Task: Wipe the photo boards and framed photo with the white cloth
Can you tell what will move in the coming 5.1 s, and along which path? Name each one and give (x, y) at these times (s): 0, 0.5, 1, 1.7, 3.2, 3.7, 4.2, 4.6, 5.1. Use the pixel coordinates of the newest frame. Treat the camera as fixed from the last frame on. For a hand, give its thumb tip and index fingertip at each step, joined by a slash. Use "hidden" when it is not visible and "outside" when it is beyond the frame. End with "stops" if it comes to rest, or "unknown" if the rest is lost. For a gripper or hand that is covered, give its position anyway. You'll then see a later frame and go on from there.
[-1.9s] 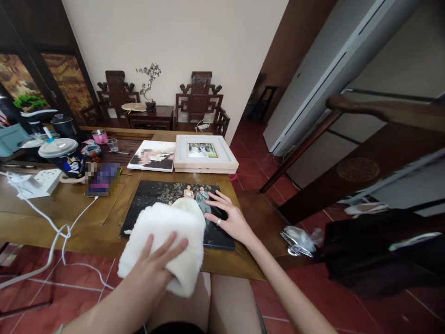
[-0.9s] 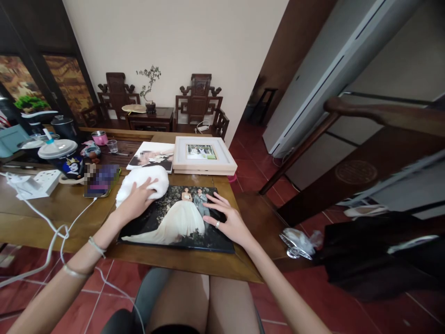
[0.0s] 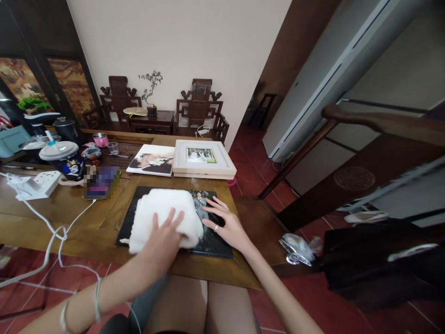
white cloth: (164, 219) (169, 196) (179, 244) (202, 238) (141, 191) (151, 230) (166, 187) (167, 227) (176, 189)
left hand: (175, 242)/(182, 241) (179, 213)/(188, 210) (192, 275)/(198, 269) (219, 269)/(218, 268) (151, 203)/(158, 202) (149, 257)/(162, 262) (178, 199)/(186, 197) (170, 256)/(182, 255) (184, 206)/(195, 202)
right hand: (204, 220)/(201, 209) (207, 215)/(202, 201) (210, 215)/(202, 201) (225, 204)/(214, 194) (208, 213)/(203, 203) stops

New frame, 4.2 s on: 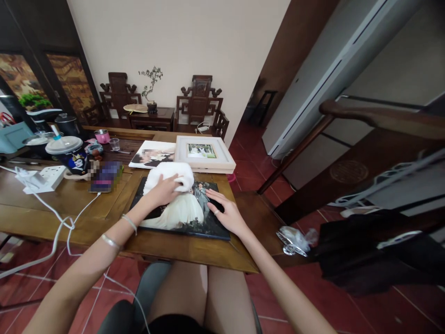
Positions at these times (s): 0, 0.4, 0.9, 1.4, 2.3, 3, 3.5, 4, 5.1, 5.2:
white cloth: (168, 180) (170, 217) (178, 183) (179, 233) (178, 232) (179, 233) (157, 180) (173, 232) (151, 221) (155, 203)
left hand: (180, 191)/(187, 190) (174, 243)/(184, 243) (186, 198)/(196, 195) (188, 259)/(196, 257) (183, 260)/(191, 257) (180, 258)/(194, 255) (168, 193)/(175, 191) (169, 263)/(179, 271) (148, 243)/(155, 253) (155, 223)/(164, 229)

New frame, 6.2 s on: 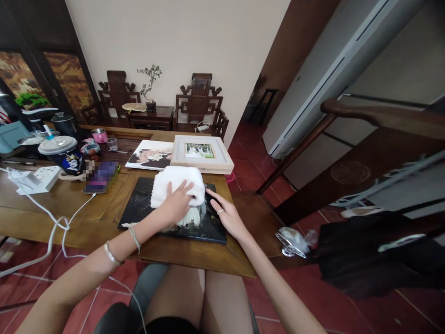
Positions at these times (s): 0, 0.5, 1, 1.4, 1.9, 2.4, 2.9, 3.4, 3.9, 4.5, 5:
white cloth: (178, 187) (196, 242) (186, 185) (184, 181) (177, 232) (179, 185) (179, 235) (178, 183) (177, 239) (176, 199) (173, 213)
left hand: (187, 206)/(195, 202) (211, 276)/(212, 269) (193, 196)/(197, 200) (190, 190)/(196, 192) (188, 250)/(194, 247) (185, 200)/(193, 196) (194, 262)/(199, 253) (188, 200)/(193, 195) (191, 264)/(194, 258) (184, 219)/(189, 215) (173, 235)/(186, 235)
right hand: (210, 200)/(205, 189) (220, 195)/(208, 190) (205, 206)/(200, 197) stops

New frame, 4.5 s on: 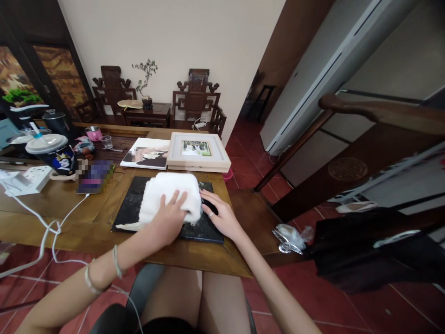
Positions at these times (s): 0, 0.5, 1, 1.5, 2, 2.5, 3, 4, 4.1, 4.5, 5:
white cloth: (171, 199) (168, 214) (166, 198) (164, 208) (159, 205) (154, 197) (150, 204) (123, 193) (116, 209) (144, 228) (160, 192)
left hand: (180, 220)/(184, 215) (168, 237)/(182, 236) (168, 222)/(179, 218) (164, 233)/(177, 231) (162, 232)/(171, 227) (155, 217)/(169, 216) (152, 230)/(161, 227) (126, 211)/(131, 216) (120, 228)/(125, 236) (137, 255)/(153, 260) (172, 213)/(178, 207)

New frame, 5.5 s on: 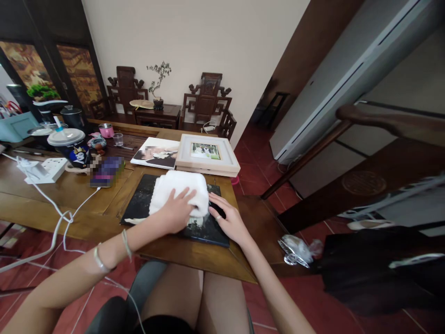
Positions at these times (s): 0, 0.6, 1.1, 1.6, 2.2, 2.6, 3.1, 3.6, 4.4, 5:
white cloth: (179, 194) (181, 231) (184, 190) (194, 241) (205, 185) (184, 179) (181, 212) (181, 201) (182, 193) (179, 206)
left hand: (185, 216)/(194, 211) (194, 265)/(197, 255) (190, 212)/(198, 206) (211, 275)/(209, 264) (202, 195)/(210, 197) (183, 193)/(194, 192) (187, 239)/(193, 231) (191, 225)/(196, 220) (191, 214)/(198, 208) (187, 227)/(195, 224)
right hand: (209, 207)/(204, 197) (211, 208)/(204, 196) (213, 204)/(208, 192) (219, 200)/(211, 192) (207, 209)/(204, 200) stops

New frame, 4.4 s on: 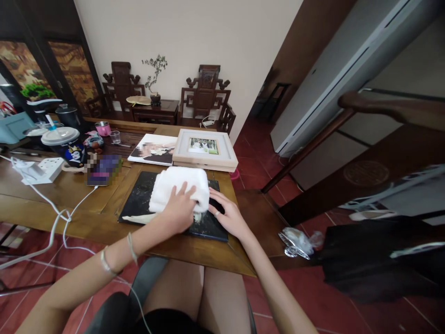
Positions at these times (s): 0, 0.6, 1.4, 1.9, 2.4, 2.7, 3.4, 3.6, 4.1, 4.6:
white cloth: (179, 189) (177, 202) (170, 211) (150, 163) (161, 183) (161, 176) (163, 177) (164, 197) (160, 191) (156, 207)
left hand: (189, 210)/(196, 204) (185, 223)/(193, 220) (180, 233)/(183, 232) (150, 160)/(150, 168) (171, 202)/(175, 206) (164, 192)/(174, 194) (166, 195)/(177, 198) (164, 221)/(178, 225) (160, 209)/(173, 216) (159, 233)/(168, 237)

